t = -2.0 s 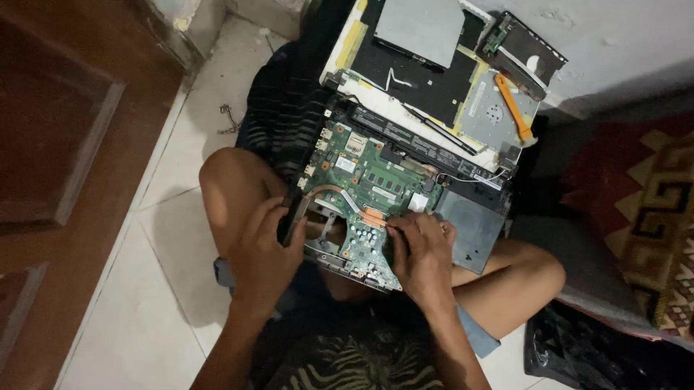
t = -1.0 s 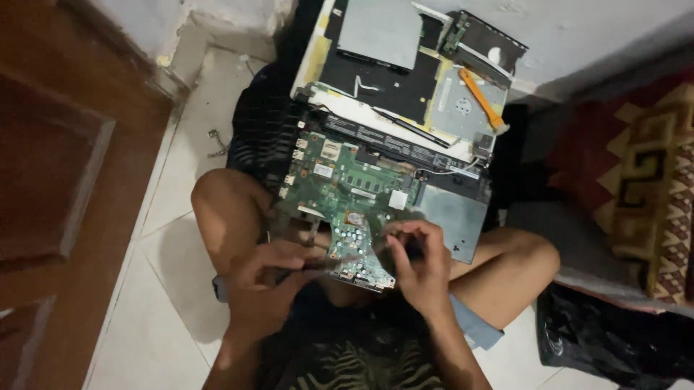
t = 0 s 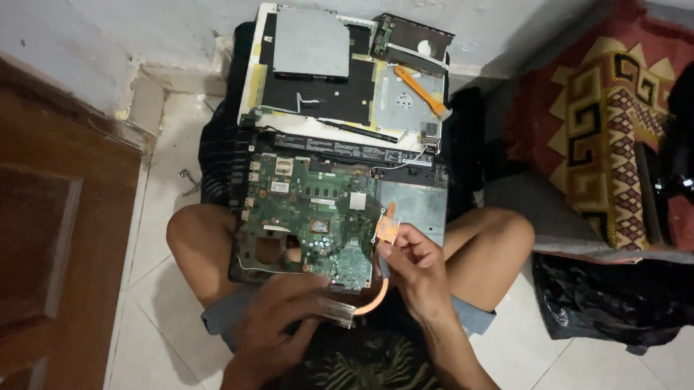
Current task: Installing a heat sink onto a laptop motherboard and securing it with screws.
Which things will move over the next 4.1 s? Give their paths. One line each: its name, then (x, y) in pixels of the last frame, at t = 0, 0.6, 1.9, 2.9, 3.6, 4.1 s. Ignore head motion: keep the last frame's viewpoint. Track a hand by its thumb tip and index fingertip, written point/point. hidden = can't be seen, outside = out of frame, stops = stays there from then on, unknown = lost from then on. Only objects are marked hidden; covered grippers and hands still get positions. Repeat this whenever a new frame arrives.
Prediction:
copper heat sink with pipe and dark fins: (371, 305) (315, 281) (304, 275) (316, 281) (327, 284) (311, 258)
small orange-handled brush: (421, 92) (421, 92) (460, 52) (392, 240) (427, 218) (397, 270)
left hand: (321, 307)/(326, 303) (319, 272)/(325, 272) (309, 266)/(319, 253) (321, 274)/(331, 267) (331, 275)/(331, 265) (309, 253)/(314, 279)
right hand: (382, 246)/(381, 247) (340, 244)/(352, 255) (461, 85)/(458, 77) (370, 239)/(374, 232) (404, 215)/(410, 213) (373, 275)/(375, 277)

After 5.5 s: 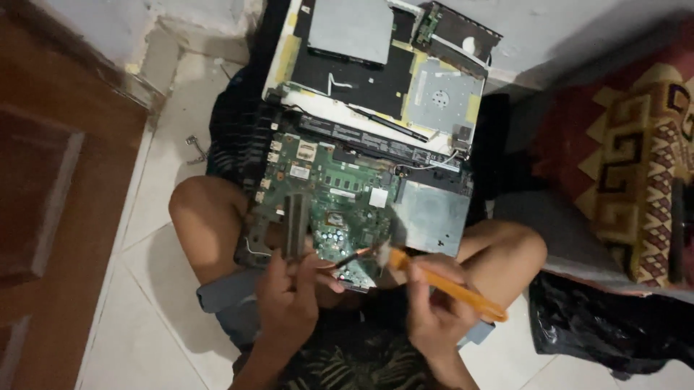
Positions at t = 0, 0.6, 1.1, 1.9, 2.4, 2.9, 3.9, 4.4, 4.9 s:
copper heat sink with pipe and dark fins: (325, 269) (323, 263) (325, 243) (345, 242) (363, 261) (375, 273) (299, 212) (326, 223) (314, 236)
small orange-handled brush: (445, 284) (422, 278) (401, 324) (425, 310) (441, 265) (419, 252) (371, 297) (395, 295) (452, 322)
left hand: (313, 257)/(320, 248) (309, 258)/(332, 258) (315, 241)/(330, 227) (358, 254)/(357, 285) (372, 281)/(362, 301) (383, 295)/(379, 307) (279, 215)/(300, 255) (342, 263)/(368, 260) (358, 262)/(366, 257)
right hand: (417, 265)/(417, 266) (413, 269)/(393, 263) (368, 322)/(370, 304) (418, 295)/(418, 281) (407, 259)/(401, 249) (390, 247)/(386, 239) (337, 307)/(369, 322) (368, 297)/(362, 300) (437, 307)/(425, 296)

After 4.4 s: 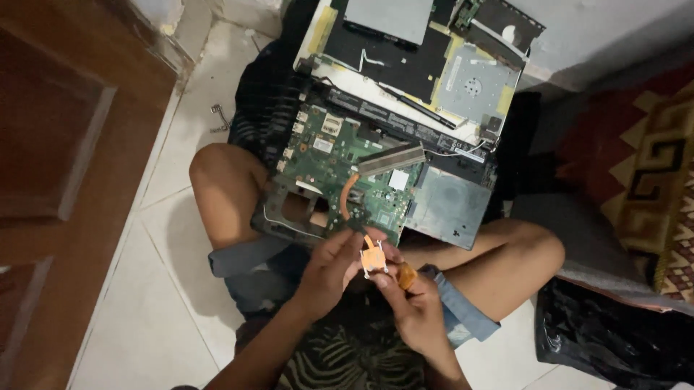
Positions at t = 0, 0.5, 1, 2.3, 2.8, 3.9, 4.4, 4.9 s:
copper heat sink with pipe and dark fins: (345, 198) (332, 206) (322, 233) (330, 231) (321, 226) (392, 241) (357, 221) (392, 203)
small orange-handled brush: (407, 277) (463, 309) (441, 310) (431, 277) (444, 282) (444, 273) (490, 261) (457, 260)
left hand: (358, 237)/(383, 238) (376, 237)/(382, 234) (373, 257)/(388, 248) (364, 249)/(380, 246) (362, 238)/(377, 234) (393, 281)/(405, 276) (377, 258)/(387, 262) (426, 244)/(435, 231)
right hand: (379, 276)/(372, 279) (449, 293)/(437, 281) (420, 288)/(413, 280) (403, 272)/(410, 262) (423, 263)/(414, 256) (418, 254)/(408, 244) (463, 247)/(441, 239) (433, 260)/(430, 275)

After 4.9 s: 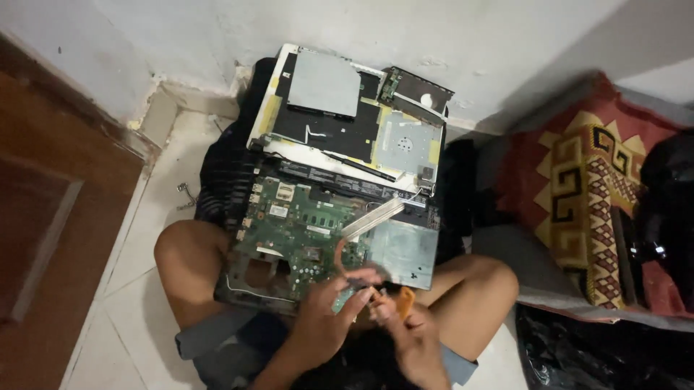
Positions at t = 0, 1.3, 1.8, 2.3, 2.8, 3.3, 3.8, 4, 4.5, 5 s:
copper heat sink with pipe and dark fins: (339, 257) (384, 125) stops
small orange-handled brush: (404, 302) (387, 208) (337, 253) (342, 254) (421, 260) (397, 144) (382, 150) stops
black tweezers: (360, 167) (360, 167) (360, 167) (360, 167) (360, 167) (360, 167) (357, 165) (358, 167) (412, 209) (477, 259)
left hand: (367, 292)/(377, 277) (302, 270)/(302, 263) (310, 270)/(301, 251) (307, 272)/(299, 239) (312, 266)/(308, 255) (320, 260)/(312, 252) (319, 260)/(310, 253) (317, 263)/(309, 255) (313, 267)/(305, 256) (318, 269)/(307, 256)
right hand: (384, 306)/(385, 321) (390, 220)/(390, 219) (320, 250)/(320, 249) (331, 252)/(327, 254) (407, 256)/(407, 255) (400, 160)/(402, 151) (370, 168)/(374, 159) (364, 174)/(368, 162) (371, 163)/(375, 150) (480, 266)/(481, 265)

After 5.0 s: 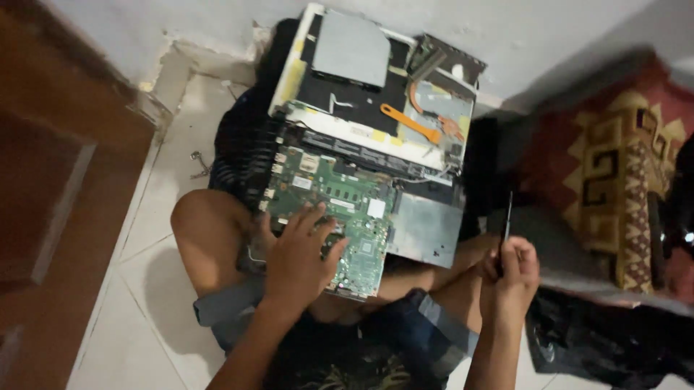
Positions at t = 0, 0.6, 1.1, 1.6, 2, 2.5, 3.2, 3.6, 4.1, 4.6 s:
black tweezers: (506, 233) (500, 256) (461, 243) (416, 201) (399, 187) stops
left hand: (346, 236)/(334, 223) (360, 237)/(339, 221) (374, 219)/(372, 194) (384, 212)/(376, 191) (379, 208)/(372, 194) stops
right hand: (508, 241)/(509, 239) (506, 269)/(507, 265) (487, 263)/(483, 252) (434, 215)/(428, 202) (422, 186)/(421, 201) (421, 184)/(417, 193) (416, 182)/(420, 199) (420, 180)/(422, 199) (416, 180)/(425, 199) (418, 183)/(426, 201)

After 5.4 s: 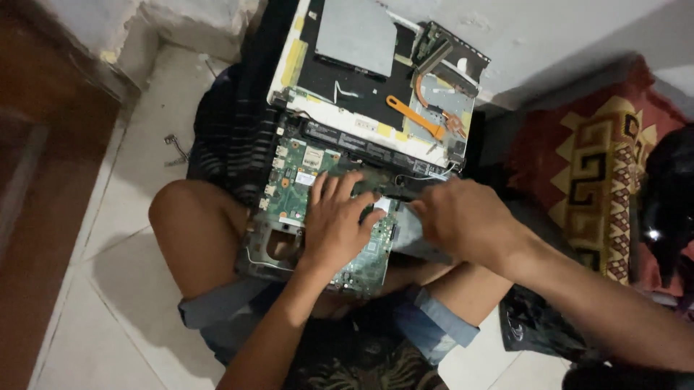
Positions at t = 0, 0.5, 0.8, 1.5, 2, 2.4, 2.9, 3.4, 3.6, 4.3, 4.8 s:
black tweezers: (406, 199) (398, 194) (403, 189) (388, 197) (391, 196) (395, 195) (393, 192) (391, 190) (395, 190) (408, 192) (432, 191)
left hand: (383, 212)/(374, 201) (383, 212)/(373, 202) (382, 214)/(373, 202) (387, 215)/(376, 202) (387, 199)/(388, 204) (405, 193)/(406, 194) (401, 191)/(402, 190) (400, 192)/(401, 193) (395, 195)/(401, 195) (379, 205)/(385, 190) (388, 206)/(392, 195)
right hand: (418, 210)/(438, 220) (429, 214)/(434, 213) (422, 201)/(433, 203) (404, 192)/(412, 195) (397, 203)/(409, 203) (418, 184)/(426, 192) (414, 195)/(421, 195) (414, 206)/(425, 201) (420, 199)/(425, 197) (435, 191)/(437, 194) (451, 189)/(448, 183)

